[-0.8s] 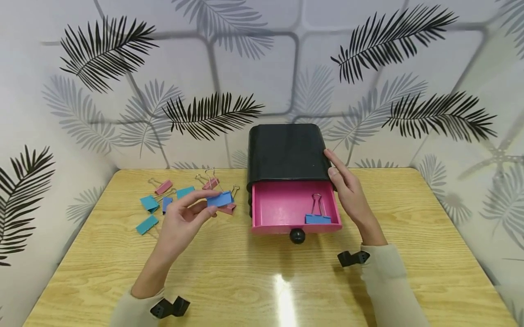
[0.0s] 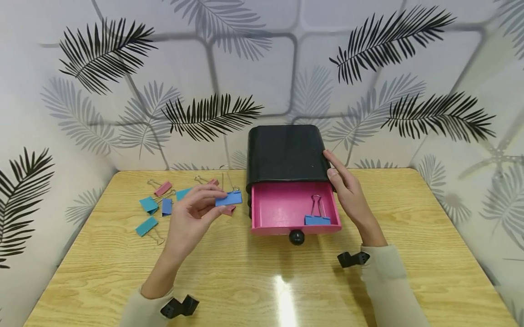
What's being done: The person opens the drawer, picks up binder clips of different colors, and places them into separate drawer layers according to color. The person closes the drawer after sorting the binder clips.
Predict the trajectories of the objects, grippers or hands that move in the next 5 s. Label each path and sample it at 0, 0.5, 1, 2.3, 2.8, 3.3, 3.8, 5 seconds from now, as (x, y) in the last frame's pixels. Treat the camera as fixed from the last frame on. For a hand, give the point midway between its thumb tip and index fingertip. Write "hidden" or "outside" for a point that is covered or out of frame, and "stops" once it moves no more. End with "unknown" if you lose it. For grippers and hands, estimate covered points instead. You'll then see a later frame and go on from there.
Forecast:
blue binder clip: (229, 198) (238, 198) (249, 201) (278, 214) (287, 215) (291, 216) (295, 218) (295, 221)
left hand: (229, 198) (238, 198) (249, 198) (277, 209) (286, 209) (290, 211) (290, 215) (288, 210)

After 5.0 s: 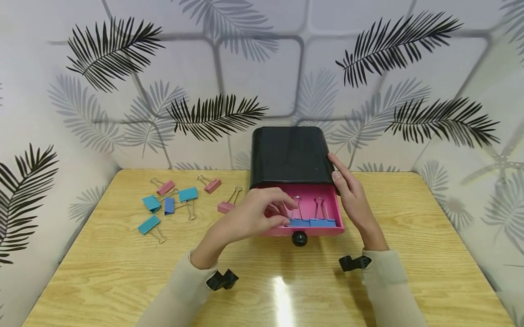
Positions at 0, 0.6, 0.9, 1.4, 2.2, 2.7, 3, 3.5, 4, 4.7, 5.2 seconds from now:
left hand: (292, 212) (267, 201) (251, 200) (227, 187) (195, 183) (189, 184) (188, 188) (186, 195) (181, 199) stops

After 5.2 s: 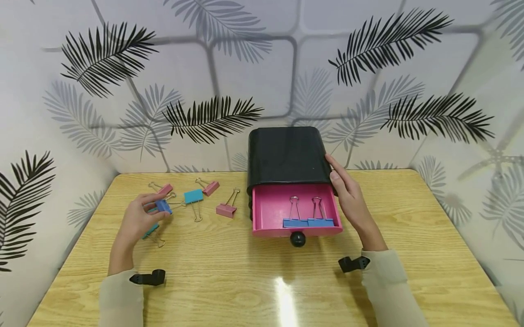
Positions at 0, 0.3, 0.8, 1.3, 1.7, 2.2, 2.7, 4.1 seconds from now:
blue binder clip: (164, 207) (163, 205) (161, 196) (163, 190) (170, 189) (177, 186) (182, 183) (209, 187)
left hand: (177, 201) (175, 199) (175, 193) (172, 187) (178, 188) (180, 185) (183, 182) (208, 186)

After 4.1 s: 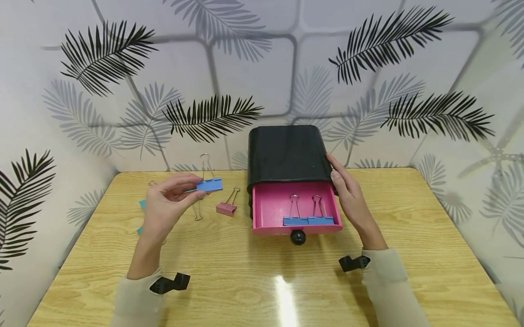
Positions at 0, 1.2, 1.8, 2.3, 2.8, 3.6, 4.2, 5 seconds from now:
blue binder clip: (210, 185) (223, 188) (233, 191) (241, 196) (249, 200) (263, 210) (268, 217) (272, 220)
left hand: (208, 185) (220, 188) (227, 191) (237, 195) (244, 199) (259, 207) (267, 213) (267, 216)

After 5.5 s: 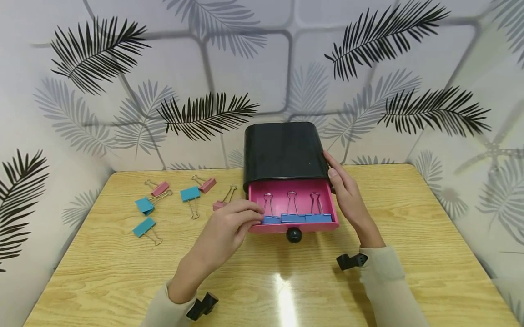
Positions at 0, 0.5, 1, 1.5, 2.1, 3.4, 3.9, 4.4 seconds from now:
pink drawer with black knob: (292, 206) (292, 206) (292, 206) (292, 206) (292, 206) (292, 206) (291, 204) (289, 195)
left hand: (263, 216) (263, 215) (255, 208) (251, 209) (264, 221) (295, 235) (293, 228) (291, 208)

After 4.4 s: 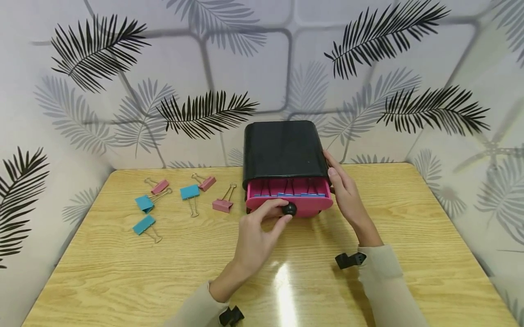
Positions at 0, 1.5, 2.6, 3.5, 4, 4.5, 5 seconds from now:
left hand: (290, 207) (288, 188) (287, 188) (261, 189) (266, 197) (275, 203) (283, 204)

